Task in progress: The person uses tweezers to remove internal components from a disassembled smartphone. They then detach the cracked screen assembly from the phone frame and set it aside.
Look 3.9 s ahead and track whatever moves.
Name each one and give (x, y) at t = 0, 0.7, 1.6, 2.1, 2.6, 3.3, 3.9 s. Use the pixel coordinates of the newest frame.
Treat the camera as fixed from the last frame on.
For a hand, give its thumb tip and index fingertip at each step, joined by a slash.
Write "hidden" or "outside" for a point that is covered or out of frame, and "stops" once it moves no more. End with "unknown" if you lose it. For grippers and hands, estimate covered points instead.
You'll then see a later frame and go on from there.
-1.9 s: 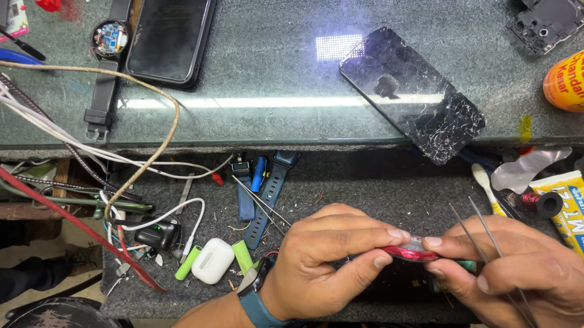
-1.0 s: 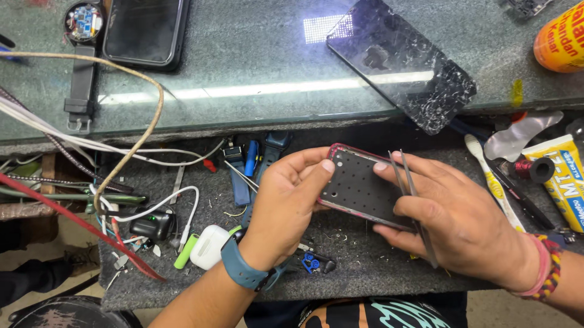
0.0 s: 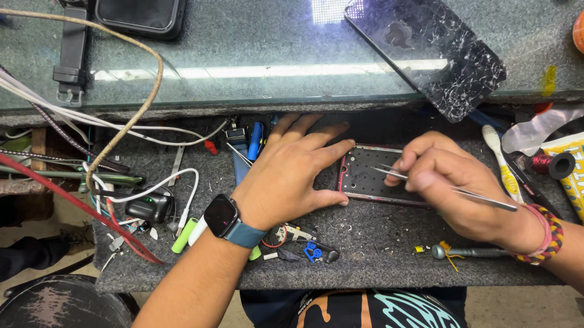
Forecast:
metal tweezers: (445, 188) (411, 180) (405, 179) (411, 175) (409, 177) (403, 175) (397, 184)
left hand: (343, 204)/(352, 141) (342, 207)/(349, 141) (342, 205)/(349, 142) (347, 204)/(346, 146) (348, 205)/(349, 169) (347, 205)/(345, 170) (346, 204)/(347, 166)
right hand: (417, 180)/(412, 190) (370, 178)/(386, 172) (367, 178)/(382, 173) (369, 169)/(384, 167) (371, 171)/(387, 171) (367, 168)/(383, 169) (366, 176)/(379, 174)

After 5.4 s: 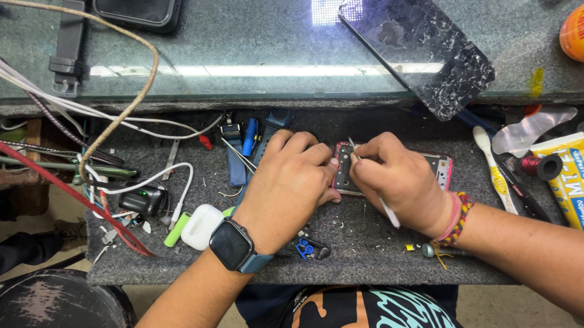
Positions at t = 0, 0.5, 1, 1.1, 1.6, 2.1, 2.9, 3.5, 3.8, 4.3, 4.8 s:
metal tweezers: (374, 183) (391, 174) (388, 174) (389, 176) (389, 175) (391, 174) (366, 174) (352, 172) (352, 172) (396, 176) (397, 168)
left hand: (336, 198)/(337, 165) (334, 199)/(334, 163) (336, 195)/(333, 159) (336, 195)/(333, 159) (334, 195)/(332, 160) (333, 195)/(331, 160) (333, 197)/(333, 160) (331, 199)/(320, 185) (331, 201)/(321, 184) (331, 199)/(331, 168) (330, 196)/(330, 165)
right hand: (353, 173)/(359, 170) (355, 163)/(371, 161) (355, 164)/(370, 161) (355, 164)/(370, 161) (353, 165)/(370, 162) (355, 164)/(370, 161) (349, 159)/(344, 141) (355, 159)/(348, 149) (354, 158)/(349, 150) (363, 150)/(362, 142) (362, 164)/(372, 158)

